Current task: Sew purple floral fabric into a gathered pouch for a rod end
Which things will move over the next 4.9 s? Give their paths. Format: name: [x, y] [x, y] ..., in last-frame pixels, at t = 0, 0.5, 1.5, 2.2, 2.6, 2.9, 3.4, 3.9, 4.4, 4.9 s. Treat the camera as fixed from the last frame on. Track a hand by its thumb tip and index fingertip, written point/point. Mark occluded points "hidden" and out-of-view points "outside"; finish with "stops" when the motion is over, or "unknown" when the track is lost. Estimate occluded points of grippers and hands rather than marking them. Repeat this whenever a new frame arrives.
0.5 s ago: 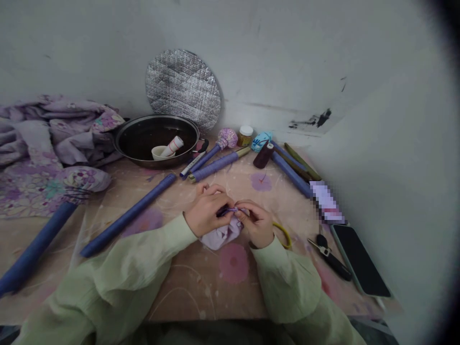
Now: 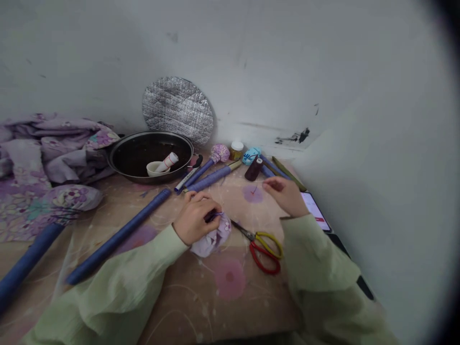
small purple floral fabric pouch: [214, 236] [209, 231] [206, 223] [202, 232] [202, 233] [201, 233] [206, 221] [208, 209] [208, 204] [210, 202]
sewing needle with dark thread: [262, 184] [261, 160] [262, 169] [218, 218] [216, 218] [216, 218] [218, 220] [220, 220] [222, 220] [225, 222]
left hand: [217, 216]/[218, 214] [212, 211]/[215, 209] [207, 204]/[208, 203] [206, 207]/[206, 204] [208, 209]/[208, 208] [208, 210]/[208, 207] [211, 211]/[211, 212] [214, 213]/[216, 215] [216, 217]/[218, 218] [219, 224]/[220, 221]
right hand: [263, 185]/[261, 186] [264, 162]/[264, 164] [269, 169]/[264, 170] [219, 219]/[217, 224] [218, 219]/[216, 224] [219, 219]/[216, 226] [220, 219]/[217, 228] [224, 221]/[219, 229] [226, 221]/[220, 228] [228, 222]/[222, 231]

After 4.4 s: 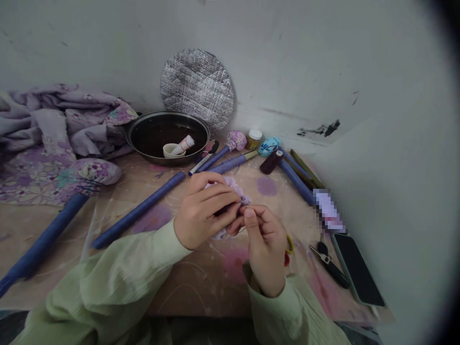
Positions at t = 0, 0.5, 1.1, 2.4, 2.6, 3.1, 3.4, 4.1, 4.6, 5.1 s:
small purple floral fabric pouch: [231, 190] [233, 188] [233, 187] [239, 194] [241, 196] [235, 223] [233, 233] [231, 241] [229, 269] [228, 277]
sewing needle with dark thread: [244, 208] [247, 210] [252, 216] [250, 220] [250, 219] [248, 203] [250, 201] [250, 206] [265, 210] [297, 199]
left hand: [239, 204]/[241, 205] [241, 212]/[243, 208] [246, 222]/[250, 219] [245, 214]/[248, 211] [248, 220]/[250, 216] [242, 213]/[245, 210] [243, 214]/[248, 212] [243, 216]/[247, 216] [246, 247]/[252, 249] [249, 255]/[255, 257]
right hand: [249, 209]/[241, 216] [251, 211]/[243, 220] [254, 218]/[247, 226] [251, 224]/[249, 229] [251, 222]/[248, 228] [251, 202]/[249, 207] [251, 198]/[250, 206] [254, 204]/[248, 209] [275, 185]/[274, 193] [312, 168]/[321, 172]

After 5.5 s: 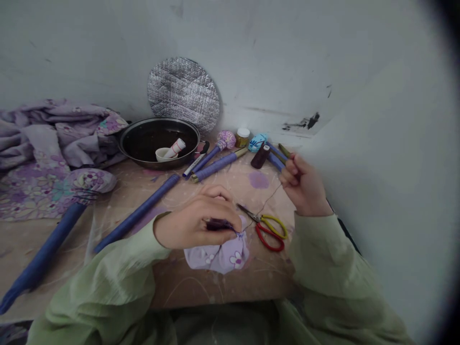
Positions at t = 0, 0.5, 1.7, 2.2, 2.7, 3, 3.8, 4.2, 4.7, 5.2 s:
small purple floral fabric pouch: [221, 253] [225, 228] [230, 221] [231, 223] [231, 220] [232, 220] [234, 229] [232, 225] stops
sewing needle with dark thread: [280, 185] [251, 208] [289, 234] [260, 241] [246, 233] [248, 233] [243, 247] [231, 232] stops
left hand: [238, 235]/[241, 238] [235, 216]/[238, 216] [223, 222]/[225, 220] [222, 222]/[223, 218] [226, 226]/[224, 222] [229, 228]/[225, 222] [224, 224]/[224, 221] [223, 227]/[223, 224] stops
right hand: [293, 155]/[293, 161] [255, 206]/[249, 214] [306, 229]/[303, 228] [263, 243]/[256, 244] [247, 234]/[240, 236] [250, 233]/[243, 234] [246, 249]/[240, 255] [233, 234]/[227, 241] [232, 233]/[225, 238] [232, 233]/[225, 238]

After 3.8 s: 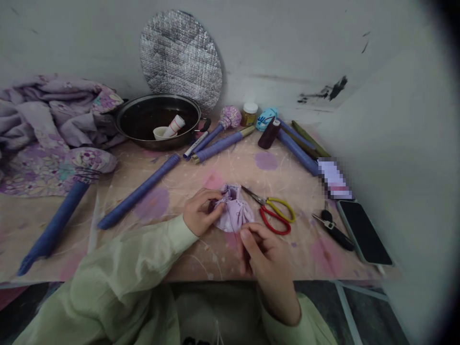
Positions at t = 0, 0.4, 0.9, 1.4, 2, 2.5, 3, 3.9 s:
small purple floral fabric pouch: [234, 210] [231, 205] [230, 205] [230, 204] [230, 200] [228, 198] [226, 198] [227, 201]
sewing needle with dark thread: [241, 228] [228, 212] [228, 211] [227, 210] [229, 212] stops
left hand: [223, 205]/[223, 201] [221, 207]/[221, 204] [221, 209]/[221, 205] [221, 210]/[221, 206] [223, 212]/[224, 211] [220, 216]/[224, 214] [219, 218]/[225, 215] [218, 214]/[222, 213]
right hand: [244, 230]/[238, 236] [231, 214]/[225, 221] [230, 213]/[222, 218] [229, 213]/[222, 218] [231, 215]/[226, 228] [231, 217]/[229, 234] [231, 217]/[228, 232] [230, 218]/[223, 220]

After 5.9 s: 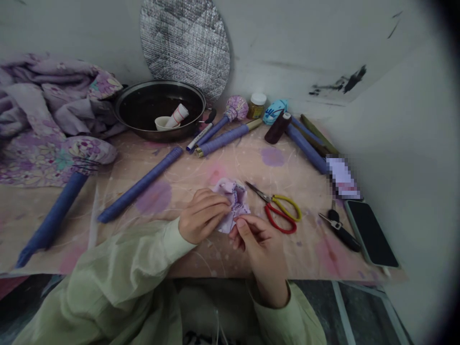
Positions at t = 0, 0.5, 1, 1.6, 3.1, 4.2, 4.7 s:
small purple floral fabric pouch: [233, 201] [233, 200] [233, 199] [232, 206] [235, 227] [234, 237] [231, 240]
sewing needle with dark thread: [236, 217] [236, 217] [237, 218] [236, 217] [249, 202] [252, 201] [238, 211]
left hand: [225, 213]/[232, 212] [226, 216]/[231, 216] [226, 220]/[234, 219] [231, 215]/[232, 210] [230, 217]/[233, 215] [233, 220]/[235, 220] [233, 222]/[237, 221]
right hand: [240, 220]/[234, 226] [239, 220]/[233, 230] [240, 221]/[233, 231] [238, 219]/[232, 226] [249, 208]/[246, 206] [253, 199]/[249, 201] [237, 211]/[235, 216]

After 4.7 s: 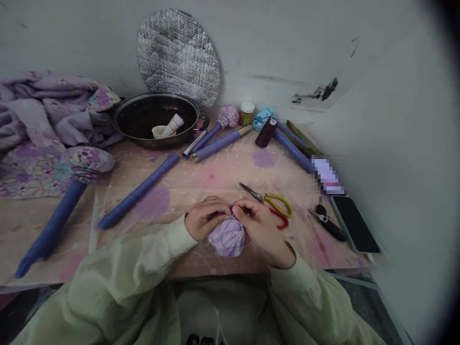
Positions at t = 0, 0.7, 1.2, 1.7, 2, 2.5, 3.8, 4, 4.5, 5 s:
small purple floral fabric pouch: [228, 235] [224, 227] [224, 226] [224, 230] [224, 231] [225, 231] [228, 227] [227, 227] stops
sewing needle with dark thread: [233, 208] [233, 200] [230, 201] [228, 201] [229, 201] [226, 202] [229, 196] [227, 195] [231, 200] [236, 192]
left hand: [229, 219]/[232, 217] [223, 206]/[225, 205] [224, 208]/[225, 207] [226, 211]/[227, 211] [226, 214]/[227, 213] [227, 212]/[227, 211] [226, 208]/[224, 204] [227, 207]/[228, 205] [228, 212]/[231, 209] [229, 215]/[231, 212]
right hand: [232, 208]/[231, 214] [234, 202]/[232, 202] [233, 204]/[227, 203] [227, 202]/[227, 206] [228, 200]/[229, 205] [226, 203]/[226, 203] [227, 193]/[229, 194] [227, 195]/[227, 194] [229, 199]/[228, 203] [239, 188]/[237, 192]

